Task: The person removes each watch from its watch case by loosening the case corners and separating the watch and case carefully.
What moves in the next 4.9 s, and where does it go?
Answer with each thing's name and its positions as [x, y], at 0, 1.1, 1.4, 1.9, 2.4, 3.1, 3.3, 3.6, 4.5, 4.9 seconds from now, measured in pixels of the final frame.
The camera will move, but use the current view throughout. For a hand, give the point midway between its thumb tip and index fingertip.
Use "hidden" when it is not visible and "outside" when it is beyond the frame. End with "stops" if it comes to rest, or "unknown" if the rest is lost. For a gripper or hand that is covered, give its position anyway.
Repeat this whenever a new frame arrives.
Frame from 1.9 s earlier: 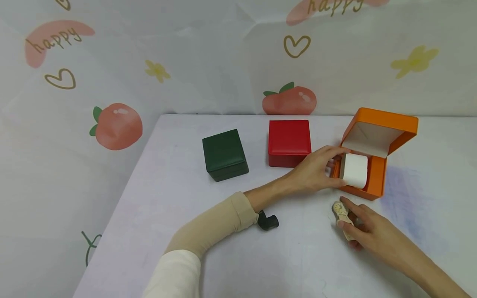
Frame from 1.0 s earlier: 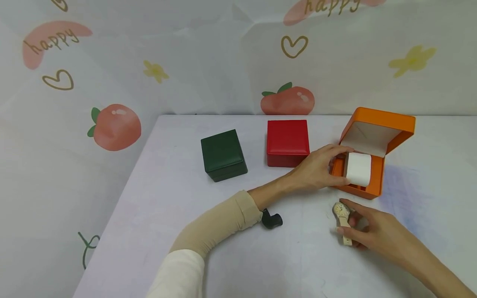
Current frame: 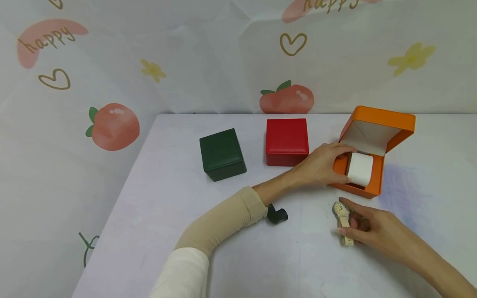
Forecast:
white watch cushion: [360, 169] [358, 170] [357, 171] [358, 171] [358, 169] [350, 174] stops
left hand: [355, 166] [353, 167] [352, 167] [353, 166] [359, 169] [348, 162] [340, 162] [327, 161] [283, 166] [273, 161]
right hand: [338, 218] [340, 211] [342, 210] [350, 205] [362, 199] [359, 205] [358, 205] [353, 200] [321, 172] [310, 159]

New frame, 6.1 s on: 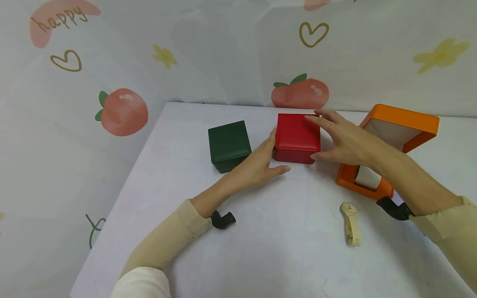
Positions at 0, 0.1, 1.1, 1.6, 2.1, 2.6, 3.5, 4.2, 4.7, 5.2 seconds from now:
right hand: [309, 138] [307, 138] [305, 138] [307, 137] [307, 138] [307, 138] [309, 132] [311, 126] [313, 119] [316, 113]

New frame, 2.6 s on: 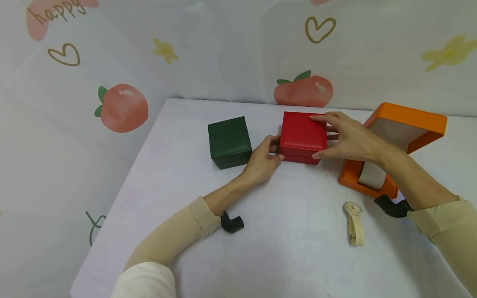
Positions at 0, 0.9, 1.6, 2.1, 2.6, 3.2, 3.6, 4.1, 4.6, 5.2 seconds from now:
red watch box: [303, 137] [303, 138] [303, 137] [302, 137] [302, 137] [303, 136] [303, 133] [304, 130] [304, 126] [305, 126]
right hand: [311, 136] [313, 131] [315, 125] [317, 118] [320, 111] [319, 109] [319, 98] [314, 104] [319, 92] [319, 89]

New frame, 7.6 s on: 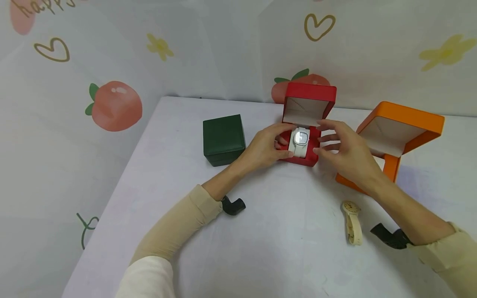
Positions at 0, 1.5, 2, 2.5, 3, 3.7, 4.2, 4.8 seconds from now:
right hand: [315, 137] [305, 142] [306, 142] [305, 140] [304, 140] [305, 140] [307, 139] [309, 138]

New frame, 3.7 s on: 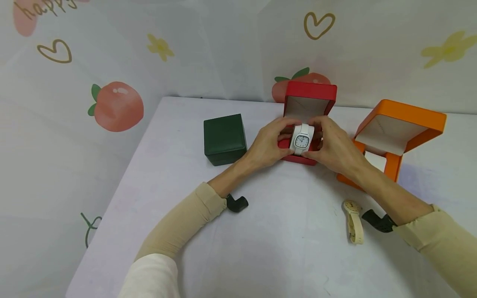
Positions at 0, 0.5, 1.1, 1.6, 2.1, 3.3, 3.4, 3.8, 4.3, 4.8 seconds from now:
white square-faced watch: [302, 142] [302, 140] [304, 139] [303, 141] [302, 139] [303, 135] [303, 136] [306, 138] [307, 142] [312, 152]
white watch cushion: [302, 139] [302, 139] [303, 138] [303, 138] [302, 138] [302, 138] [302, 138] [304, 141] [304, 145] [308, 154]
left hand: [297, 138] [297, 137] [301, 135] [299, 134] [297, 134] [297, 134] [298, 135] [299, 139] [300, 143] [302, 154]
right hand: [306, 139] [307, 138] [309, 137] [309, 137] [309, 135] [307, 138] [308, 139] [311, 141] [309, 144] [305, 154]

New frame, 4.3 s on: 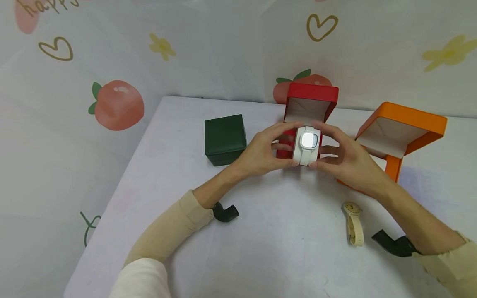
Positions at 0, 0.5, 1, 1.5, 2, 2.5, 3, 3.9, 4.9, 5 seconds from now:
white square-faced watch: [309, 143] [314, 153] [314, 158] [317, 160] [318, 163] [318, 166] [320, 170] stops
white watch cushion: [306, 147] [309, 155] [308, 161] [307, 162] [306, 164] [305, 167] [305, 169] [302, 172] stops
left hand: [301, 144] [303, 155] [301, 160] [300, 161] [300, 163] [300, 167] [301, 169] [298, 171] [293, 171] [293, 171]
right hand: [310, 145] [307, 155] [304, 160] [309, 161] [309, 163] [309, 167] [311, 170] [313, 172] stops

